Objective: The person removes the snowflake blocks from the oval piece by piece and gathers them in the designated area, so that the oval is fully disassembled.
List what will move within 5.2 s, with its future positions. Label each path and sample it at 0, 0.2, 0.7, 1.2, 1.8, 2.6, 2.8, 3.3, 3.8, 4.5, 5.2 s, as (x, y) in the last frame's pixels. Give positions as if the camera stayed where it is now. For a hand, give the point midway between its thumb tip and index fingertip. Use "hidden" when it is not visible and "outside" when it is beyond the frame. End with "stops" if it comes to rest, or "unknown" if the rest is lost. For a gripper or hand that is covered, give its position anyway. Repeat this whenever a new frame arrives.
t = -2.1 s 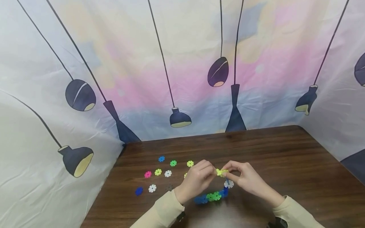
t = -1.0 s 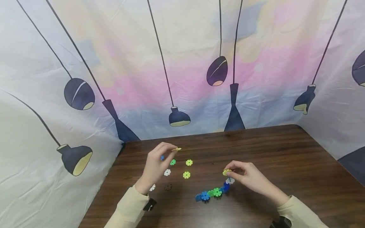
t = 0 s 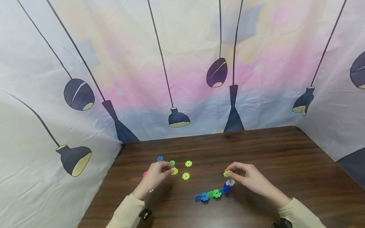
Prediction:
yellow snowflake block: (175, 171) (176, 179) (177, 191) stops
yellow snowflake block: (227, 174) (227, 174) (227, 174) (227, 173) (226, 174) (221, 167) (219, 167) (216, 171) (216, 170) (214, 169) (212, 170)
light blue snowflake block: (229, 179) (229, 179) (229, 179) (229, 178) (229, 179) (225, 172) (223, 172) (221, 176) (221, 175) stops
white snowflake block: (230, 182) (230, 183) (230, 182) (230, 183) (229, 182) (228, 176) (227, 176) (225, 179) (222, 181) (225, 174) (226, 176)
left hand: (170, 171) (171, 178) (172, 190) (171, 191) (172, 186) (195, 166) (202, 167) (211, 176) stops
right hand: (222, 175) (222, 175) (223, 175) (223, 174) (222, 174) (219, 166) (217, 167) (214, 171) (212, 171) (212, 174) (213, 176)

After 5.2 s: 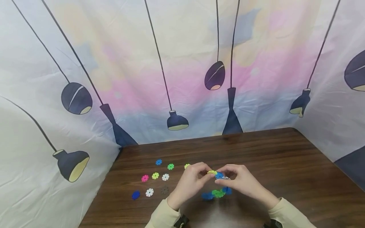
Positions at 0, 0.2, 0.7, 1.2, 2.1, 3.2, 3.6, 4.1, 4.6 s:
yellow snowflake block: (212, 172) (208, 167) (188, 150) (177, 140) (181, 149) (182, 157) stops
light blue snowflake block: (220, 175) (220, 172) (221, 170) (221, 172) (222, 171) (220, 173) (220, 170) stops
white snowflake block: (226, 178) (227, 175) (229, 173) (227, 174) (229, 173) (227, 174) (226, 171) stops
left hand: (211, 176) (207, 170) (186, 150) (172, 139) (176, 148) (174, 156) (174, 154) (183, 146) (192, 147)
right hand: (212, 178) (213, 174) (215, 171) (215, 174) (217, 174) (216, 175) (215, 171) stops

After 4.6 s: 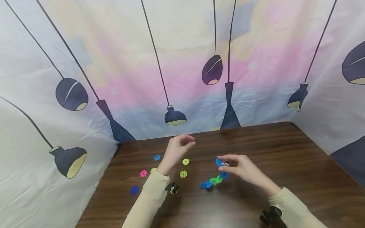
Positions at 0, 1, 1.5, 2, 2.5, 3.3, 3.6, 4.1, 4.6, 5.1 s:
light blue snowflake block: (219, 163) (214, 166) (214, 169) (213, 172) (213, 171) (212, 175) (212, 175) (213, 172) (213, 170) (212, 168)
white snowflake block: (225, 164) (221, 167) (220, 169) (219, 172) (219, 170) (217, 174) (217, 173) (217, 170) (217, 168) (217, 167)
blue and green snowflake block chain: (214, 181) (214, 184) (214, 186) (211, 187) (211, 187) (217, 197) (217, 197) (217, 192) (216, 189) (216, 187)
left hand: (190, 142) (196, 158) (203, 166) (206, 173) (205, 172) (208, 176) (207, 176) (207, 174) (206, 172) (206, 171)
right hand: (214, 164) (213, 167) (214, 173) (213, 176) (213, 175) (212, 176) (212, 175) (212, 172) (212, 170) (212, 168)

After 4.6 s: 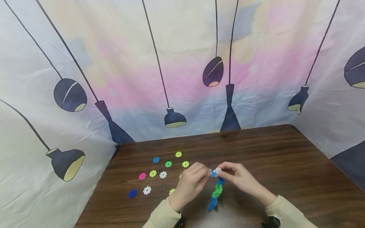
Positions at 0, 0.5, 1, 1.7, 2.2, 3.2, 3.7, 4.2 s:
light blue snowflake block: (213, 173) (213, 171) (213, 173) (213, 175) (213, 174) (191, 149) stops
white snowflake block: (218, 171) (218, 170) (218, 172) (217, 173) (218, 172) (217, 170) (215, 168) (211, 168)
dark blue snowflake block: (221, 179) (221, 178) (221, 180) (220, 190) stops
blue and green snowflake block chain: (217, 193) (217, 190) (218, 194) (210, 203) stops
left hand: (207, 175) (207, 174) (207, 176) (206, 176) (207, 175) (188, 151) stops
right hand: (212, 173) (213, 172) (213, 173) (211, 175) (211, 174) (213, 171) (210, 168) (206, 167)

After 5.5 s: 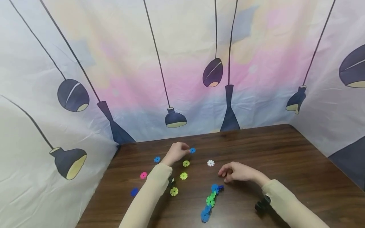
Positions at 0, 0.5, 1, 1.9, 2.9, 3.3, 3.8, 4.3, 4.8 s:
dark blue snowflake block: (221, 188) (221, 188) (218, 184) (227, 160) (215, 173) (215, 170) (213, 172) (212, 176) (212, 176)
blue and green snowflake block chain: (210, 201) (210, 201) (210, 199) (224, 176) (224, 188) (222, 185) (225, 186) (226, 187) (228, 188)
left hand: (185, 151) (188, 157) (186, 160) (192, 163) (209, 173) (207, 171) (208, 173) (210, 179) (210, 181)
right hand: (217, 179) (217, 189) (216, 185) (220, 163) (211, 175) (211, 173) (214, 173) (212, 176) (212, 176)

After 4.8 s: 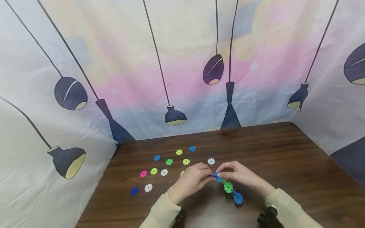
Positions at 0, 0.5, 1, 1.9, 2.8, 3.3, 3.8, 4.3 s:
dark blue snowflake block: (213, 175) (214, 174) (213, 170) (212, 166) (213, 176) (213, 175) (191, 155) (192, 160)
blue and green snowflake block chain: (228, 187) (228, 185) (227, 180) (225, 176) (229, 185) (228, 183) (228, 175) (229, 172)
left hand: (210, 180) (210, 178) (209, 173) (207, 169) (209, 181) (207, 177) (191, 159) (190, 162)
right hand: (212, 176) (213, 174) (212, 169) (212, 164) (211, 175) (213, 171) (216, 163) (218, 161)

